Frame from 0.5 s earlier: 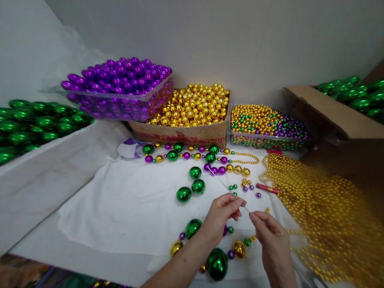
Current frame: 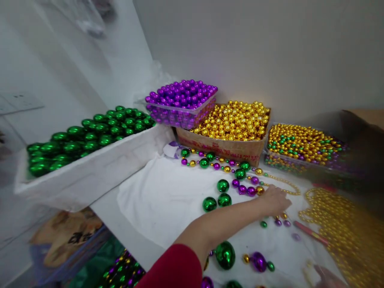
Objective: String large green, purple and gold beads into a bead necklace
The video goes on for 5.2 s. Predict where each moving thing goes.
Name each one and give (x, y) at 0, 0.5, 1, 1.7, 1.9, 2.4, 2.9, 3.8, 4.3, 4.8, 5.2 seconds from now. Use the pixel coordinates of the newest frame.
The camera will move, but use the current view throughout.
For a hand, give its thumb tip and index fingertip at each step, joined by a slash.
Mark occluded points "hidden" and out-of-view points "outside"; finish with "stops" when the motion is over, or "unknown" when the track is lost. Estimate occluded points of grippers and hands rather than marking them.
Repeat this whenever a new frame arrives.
long beading needle: (276, 229) (289, 248) (259, 264) (244, 266) (247, 266) (236, 258) (231, 250) (225, 227) (228, 210) (243, 206) (249, 211)
large gold bead: (264, 207) (238, 216) (226, 221) (221, 224) (223, 225) (226, 228) (226, 231) (238, 246) (254, 239) (264, 282) (264, 282)
left hand: (286, 207)/(286, 206) (240, 217)/(242, 211) (222, 217)/(229, 221) (218, 219)/(225, 223) (219, 218)/(226, 224) (222, 221)/(230, 226) (224, 224)/(229, 228) (235, 231)/(241, 231) (241, 218)/(244, 223) (260, 219)/(262, 225) (258, 214)/(261, 221)

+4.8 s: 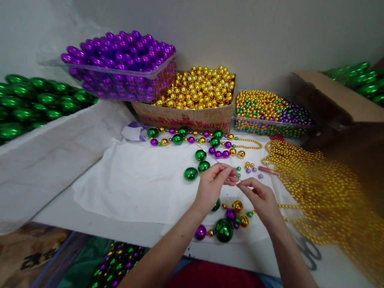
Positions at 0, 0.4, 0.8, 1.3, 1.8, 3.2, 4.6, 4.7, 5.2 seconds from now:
long beading needle: (217, 164) (223, 164) (230, 156) hidden hidden (245, 175) hidden hidden (237, 180)
partly strung bead necklace: (224, 230) (224, 230) (222, 232) (219, 228) (238, 234) (227, 236) (218, 236) (218, 238) (224, 236)
large gold bead: (238, 206) (238, 206) (231, 192) (224, 193) (220, 190) (217, 200) stops
left hand: (232, 168)/(234, 172) (229, 162)/(233, 167) (233, 167)/(236, 153) (235, 202)/(232, 191) (228, 199)/(224, 193) (197, 205)/(199, 198) (197, 212)/(196, 196) (208, 208)/(208, 195) (220, 202)/(222, 205)
right hand: (241, 187)/(239, 188) (245, 182)/(243, 183) (249, 161)/(249, 165) (280, 163)/(278, 173) unknown

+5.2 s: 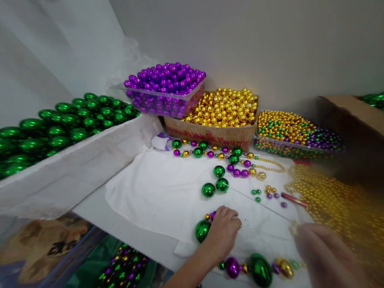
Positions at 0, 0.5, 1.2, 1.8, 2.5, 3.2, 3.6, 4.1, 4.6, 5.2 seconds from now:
long beading needle: (264, 206) (272, 203) (281, 207) (286, 215) (296, 221) (266, 215) (263, 217) (264, 218) (265, 219) (259, 218)
small purple bead: (269, 196) (269, 196) (269, 196) (269, 196) (252, 197) (235, 197) (232, 201) stops
left hand: (239, 227)/(241, 230) (240, 229)/(242, 230) (216, 212)/(219, 209) (227, 205)/(230, 202) (271, 196)/(276, 196) (231, 198)/(233, 195) (229, 201)/(231, 197) stops
right hand: (302, 234)/(300, 235) (312, 237)/(310, 235) (299, 224)/(299, 225) (322, 236)/(322, 241) (334, 248)/(328, 250) (307, 237)/(312, 245) (301, 242)/(304, 247) (302, 244)/(302, 245) (306, 247)/(307, 246) (296, 244)/(294, 242)

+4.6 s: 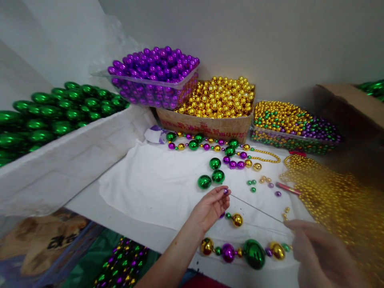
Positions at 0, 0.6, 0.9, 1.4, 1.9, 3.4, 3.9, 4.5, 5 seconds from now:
long beading needle: (258, 208) (253, 208) (241, 201) (233, 191) (228, 186) hidden (255, 198) (255, 197) (252, 203)
small purple bead: (226, 192) (226, 192) (235, 196) (248, 201) hidden (247, 222) stops
large green bead: (205, 182) (205, 182) (205, 182) (205, 182) (205, 182) (204, 180) (208, 185) (209, 189) (212, 193)
left hand: (224, 193)/(225, 188) (225, 193)/(225, 187) (233, 197)/(232, 194) (236, 191)/(239, 193) (237, 190)/(240, 193) (209, 183)/(203, 178) (204, 184)/(207, 183) (203, 186)/(213, 185) (206, 188)/(215, 190)
right hand: (296, 233)/(298, 232) (287, 230)/(285, 229) (261, 218)/(257, 217) (251, 208)/(250, 192) (249, 206)/(247, 207) unknown

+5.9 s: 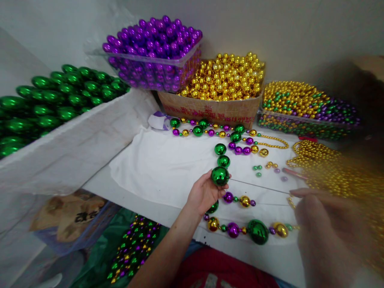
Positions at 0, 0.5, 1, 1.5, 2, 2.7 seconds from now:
long beading needle: (260, 186) (257, 191) (246, 191) (237, 190) (228, 187) (225, 166)
large green bead: (220, 176) (218, 176) (216, 176) (215, 177) (215, 178) (247, 181)
left hand: (213, 171)/(224, 173) (211, 171)/(223, 172) (210, 171)/(220, 171) (209, 172)/(220, 172) (209, 172)/(220, 174) (236, 163)/(246, 153)
right hand: (307, 199)/(304, 196) (303, 212)/(301, 211) (274, 213)/(272, 214) (251, 208)/(246, 208) (232, 199)/(230, 203) (253, 185)/(250, 167)

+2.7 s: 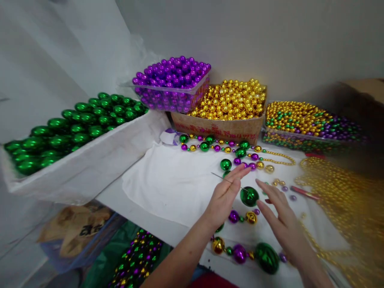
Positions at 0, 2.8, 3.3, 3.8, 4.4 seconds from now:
partly strung bead necklace: (239, 254) (258, 236) (260, 257) (257, 249) (279, 251)
large green bead: (249, 196) (241, 203) (241, 204) (245, 203) (249, 202)
left hand: (239, 179)/(250, 169) (253, 216)/(246, 200) (252, 218)/(245, 197) (253, 215)/(248, 197) (255, 212)/(254, 197)
right hand: (258, 202)/(255, 183) (324, 210)/(321, 213) unknown

